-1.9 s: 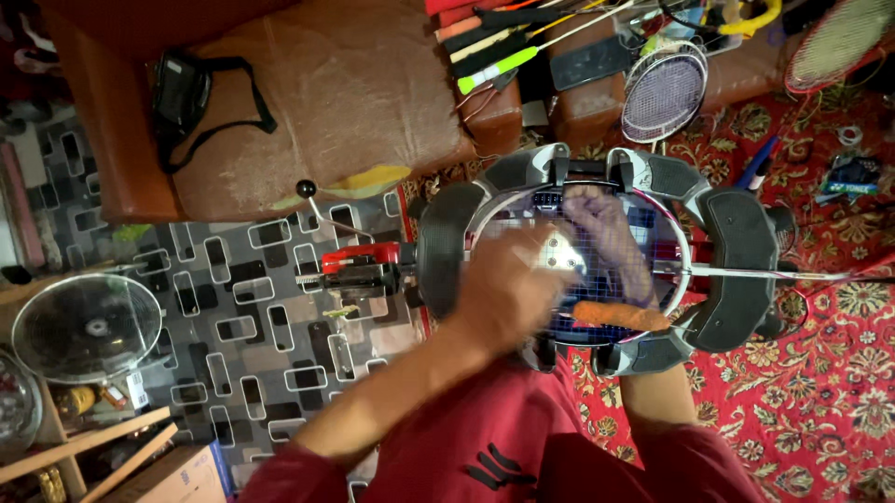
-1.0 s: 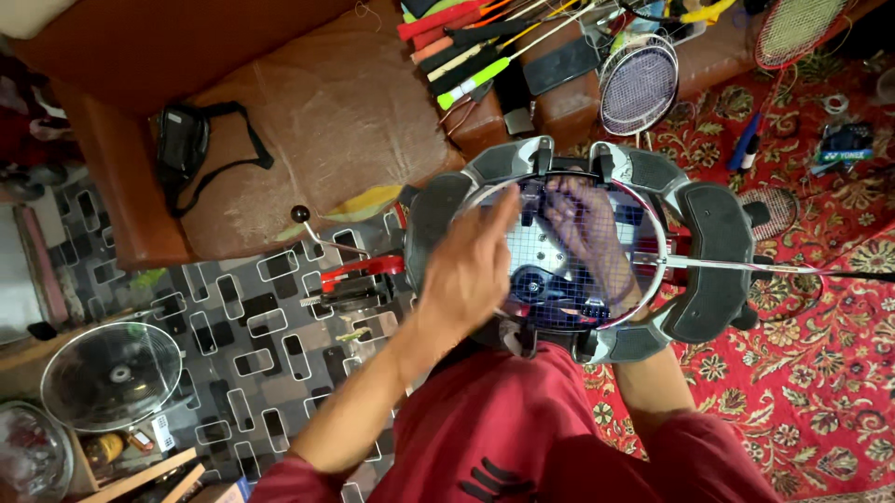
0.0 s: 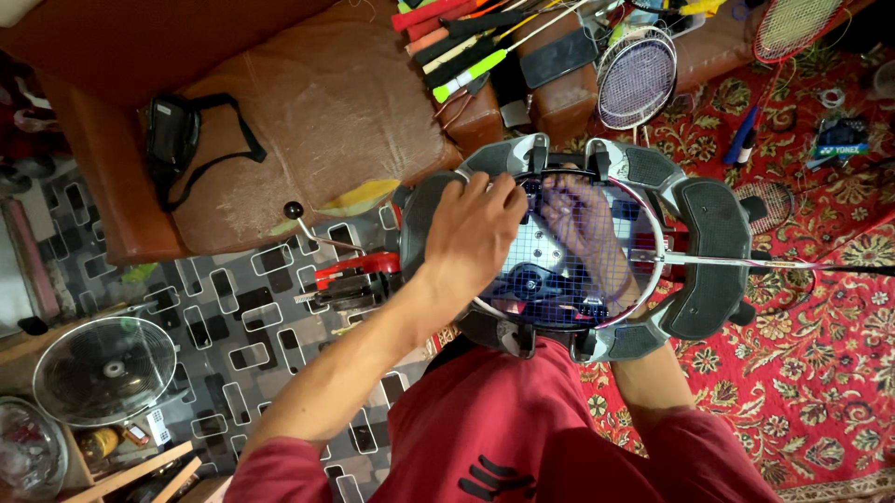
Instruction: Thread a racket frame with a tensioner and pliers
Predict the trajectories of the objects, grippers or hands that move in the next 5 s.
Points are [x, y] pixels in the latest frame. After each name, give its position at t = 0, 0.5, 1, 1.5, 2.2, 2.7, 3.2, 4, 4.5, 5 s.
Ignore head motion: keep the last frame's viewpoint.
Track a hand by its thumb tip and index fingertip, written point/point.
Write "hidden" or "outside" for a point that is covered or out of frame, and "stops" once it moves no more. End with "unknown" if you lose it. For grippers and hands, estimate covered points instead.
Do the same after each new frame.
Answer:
orange-handled stringing awl: hidden [443, 222] [499, 250] [541, 271] stops
left hand: [502, 207]/[515, 200] [477, 212]/[495, 179] [537, 267]/[561, 273] [516, 151]/[515, 160] [502, 182]/[514, 183] [511, 181]/[510, 175] [519, 184]/[525, 174] [523, 182]/[513, 184] stops

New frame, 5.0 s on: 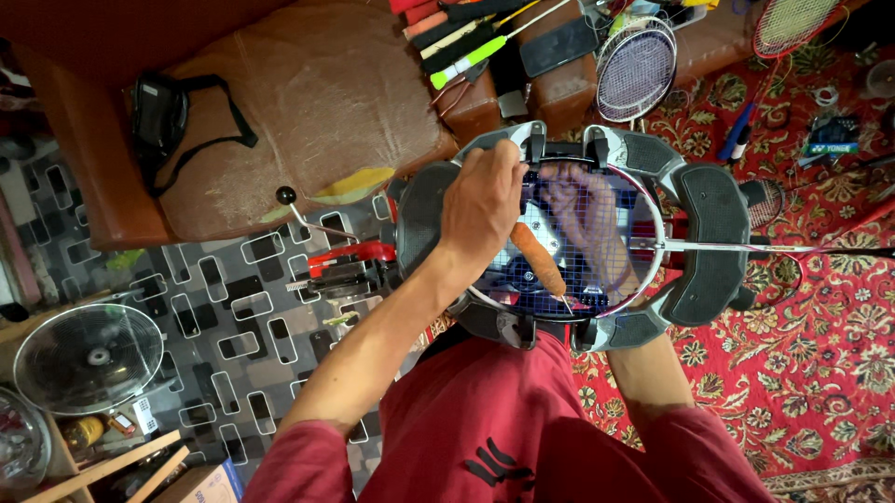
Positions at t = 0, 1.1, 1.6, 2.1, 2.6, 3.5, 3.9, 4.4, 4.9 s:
left hand: [523, 169]/[515, 173] [507, 176]/[532, 149] [534, 172]/[541, 152] [554, 163]/[550, 170] [587, 149]/[572, 169] [543, 178]/[549, 159] [549, 176]/[556, 167] [555, 179]/[562, 171] [566, 171]/[558, 178]

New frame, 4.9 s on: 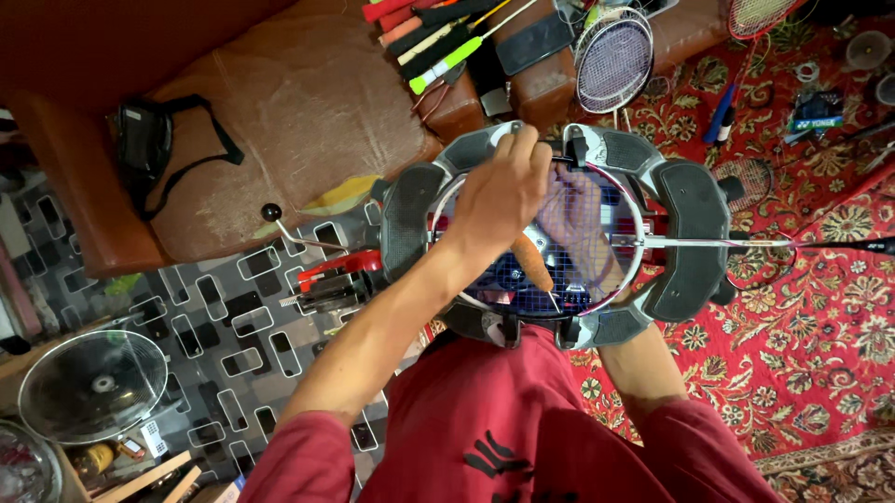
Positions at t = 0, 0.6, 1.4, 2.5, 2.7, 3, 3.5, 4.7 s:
left hand: [542, 168]/[535, 176] [512, 173]/[506, 174] [525, 168]/[533, 162] [542, 119]/[538, 136] [527, 119]/[528, 127] [518, 134]/[535, 140] [536, 152]/[550, 155] [535, 171]/[535, 174]
right hand: [562, 170]/[551, 163] [557, 170]/[548, 165] [553, 165]/[544, 159] [562, 174]/[553, 173] [575, 186]/[563, 176] [575, 188]/[563, 177] [580, 186]/[569, 174] [578, 182]/[571, 173]

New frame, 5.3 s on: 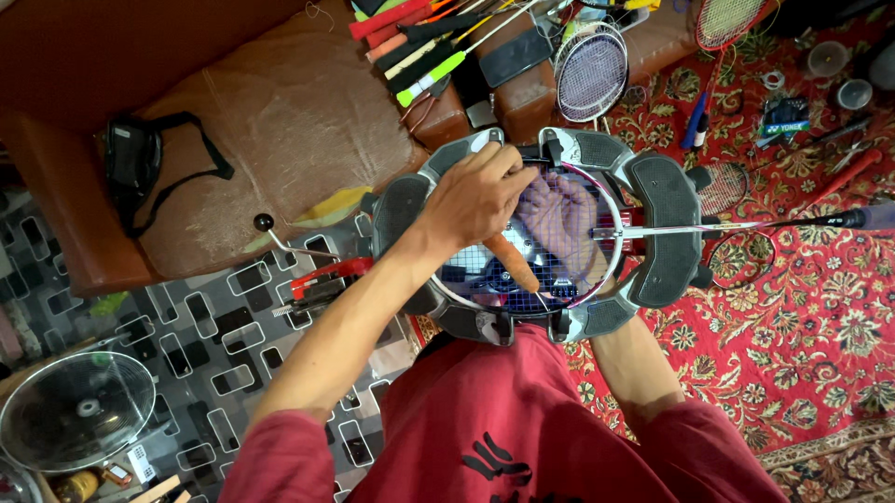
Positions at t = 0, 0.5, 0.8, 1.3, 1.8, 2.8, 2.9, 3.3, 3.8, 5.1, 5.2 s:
left hand: [522, 178]/[530, 178] [528, 177]/[536, 179] [541, 170]/[542, 174] [553, 164]/[545, 176] [557, 138]/[557, 153] [554, 162]/[570, 137] [554, 159]/[566, 127] [564, 154]/[557, 100] [581, 168]/[575, 121] [549, 183]/[536, 186] [545, 183]/[533, 186]
right hand: [561, 182]/[553, 175] [573, 176]/[563, 171] [575, 177]/[568, 177] [574, 174]/[560, 171] [577, 178]/[570, 178] [578, 180]/[560, 170] [571, 180]/[558, 174] [543, 362]/[523, 347] [579, 191]/[580, 172] [543, 241]/[525, 242] [549, 223]/[531, 221]

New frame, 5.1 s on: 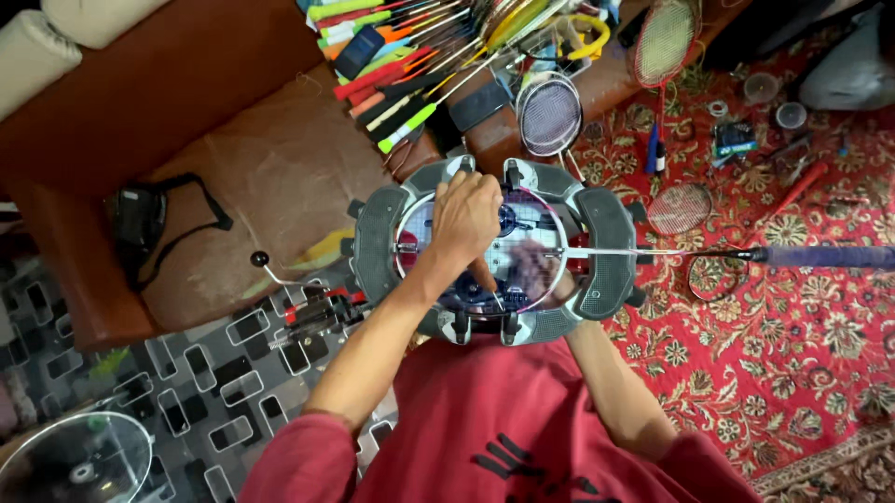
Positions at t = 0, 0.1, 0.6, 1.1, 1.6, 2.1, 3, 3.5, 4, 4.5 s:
left hand: [501, 197]/[491, 200] [498, 198]/[488, 201] [491, 190]/[481, 192] [487, 188]/[478, 192] [488, 188]/[478, 191] [491, 187]/[479, 192] [495, 182]/[482, 191] [508, 182]/[499, 189] [498, 168]/[488, 172] [506, 177]/[494, 180]
right hand: [504, 249]/[490, 251] [509, 233]/[494, 234] [515, 212]/[501, 201] [505, 214]/[495, 198] [494, 213]/[487, 194] [498, 214]/[494, 196] [495, 215]/[493, 194] [495, 213]/[498, 191] [541, 334]/[543, 322] [497, 194]/[503, 182]

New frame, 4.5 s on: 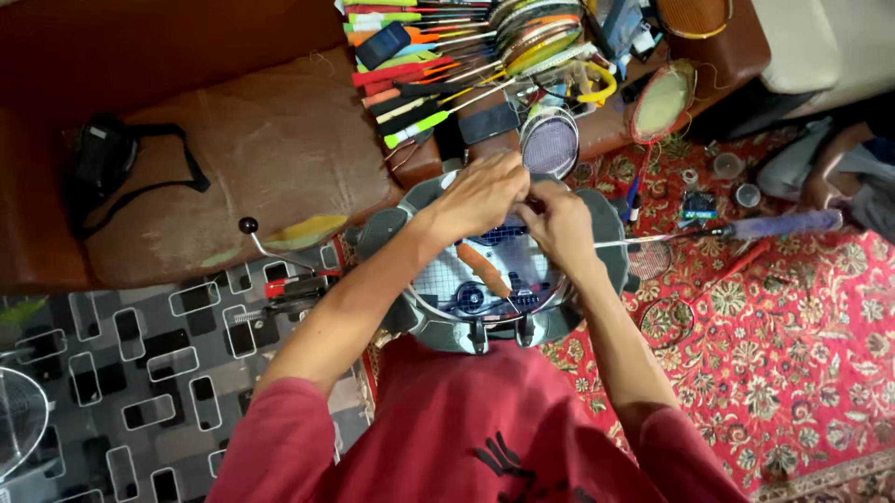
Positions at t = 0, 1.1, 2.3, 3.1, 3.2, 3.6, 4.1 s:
left hand: [527, 193]/[514, 195] [474, 203]/[471, 204] [542, 210]/[541, 213] [540, 235]/[531, 234] stops
right hand: [513, 208]/[521, 198] [519, 200]/[527, 201] [549, 197]/[550, 205] [565, 202]/[558, 214] [565, 199]/[558, 215] [559, 219]/[554, 217] [555, 222]/[553, 215]

